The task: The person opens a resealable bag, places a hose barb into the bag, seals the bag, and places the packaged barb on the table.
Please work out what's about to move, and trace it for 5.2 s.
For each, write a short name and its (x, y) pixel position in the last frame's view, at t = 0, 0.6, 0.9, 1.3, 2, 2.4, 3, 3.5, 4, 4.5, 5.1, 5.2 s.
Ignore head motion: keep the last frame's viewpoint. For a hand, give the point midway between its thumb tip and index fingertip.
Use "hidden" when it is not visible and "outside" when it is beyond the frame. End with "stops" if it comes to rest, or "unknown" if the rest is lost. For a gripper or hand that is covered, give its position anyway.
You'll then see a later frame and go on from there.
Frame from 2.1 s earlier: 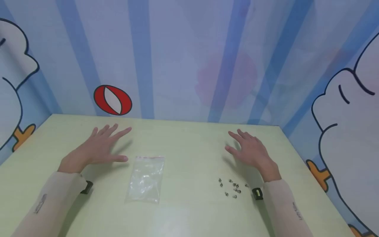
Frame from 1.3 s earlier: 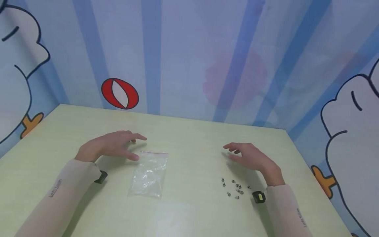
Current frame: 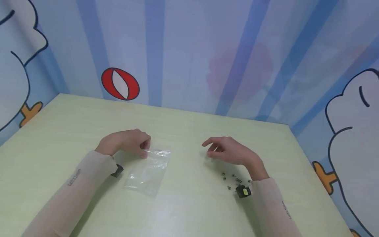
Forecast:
clear resealable plastic bag: (149, 170) (158, 176) (171, 176) (177, 178) (181, 173) (184, 177) (179, 179) (178, 176) (178, 176) (181, 173) (188, 174) (191, 172)
left hand: (149, 151) (156, 152) (164, 153) (170, 154) (178, 149) (182, 152) (185, 154) (187, 150) (188, 153) (189, 154) stops
right hand: (203, 149) (200, 150) (195, 152) (193, 153) (199, 154) (194, 155) (196, 161) (195, 157) (195, 160) (195, 156) stops

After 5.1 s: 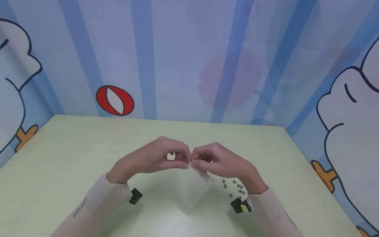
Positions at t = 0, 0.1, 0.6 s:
clear resealable plastic bag: (186, 184) (189, 181) (193, 179)

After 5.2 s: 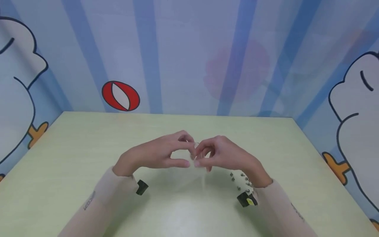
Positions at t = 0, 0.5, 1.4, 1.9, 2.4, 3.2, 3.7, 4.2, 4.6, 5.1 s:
clear resealable plastic bag: (184, 170) (183, 171) (187, 178) (189, 180) stops
left hand: (191, 160) (187, 165) (190, 175) (186, 178) (190, 171) (189, 174) (189, 174) stops
right hand: (194, 158) (197, 159) (198, 172) (203, 175) (205, 176) (205, 176) (222, 162) (232, 167) (229, 172) (228, 169)

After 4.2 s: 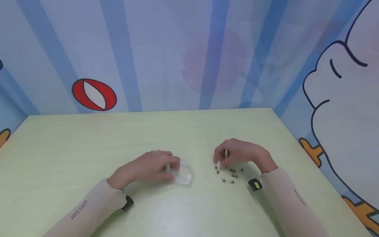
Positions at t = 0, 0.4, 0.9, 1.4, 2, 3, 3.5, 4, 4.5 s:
small metal hose barb: (216, 167) (216, 167) (215, 167) (205, 160) (187, 171) (189, 177) (186, 175) stops
right hand: (216, 161) (213, 166) (212, 163) (203, 158) (187, 167) (189, 172) (199, 160) (207, 161) (214, 169)

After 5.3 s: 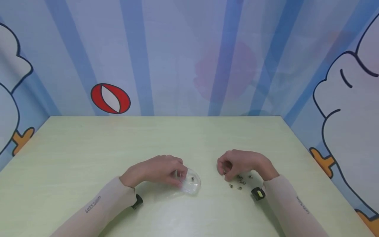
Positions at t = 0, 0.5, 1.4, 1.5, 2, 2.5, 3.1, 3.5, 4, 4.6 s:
small metal hose barb: (225, 174) (225, 174) (205, 174) (201, 176) (193, 185) (189, 186) stops
right hand: (222, 172) (223, 171) (204, 171) (201, 173) (194, 180) (202, 173) (218, 165) (225, 166) (228, 169) (229, 168)

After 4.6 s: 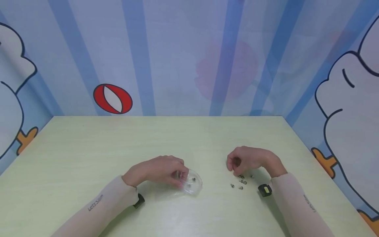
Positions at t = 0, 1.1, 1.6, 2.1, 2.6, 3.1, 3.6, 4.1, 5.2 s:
small metal hose barb: (233, 171) (211, 170) (195, 179) (193, 183) (192, 187) stops
right hand: (230, 168) (209, 167) (195, 174) (194, 177) (201, 171) (208, 165) (218, 171) (224, 178) (230, 182)

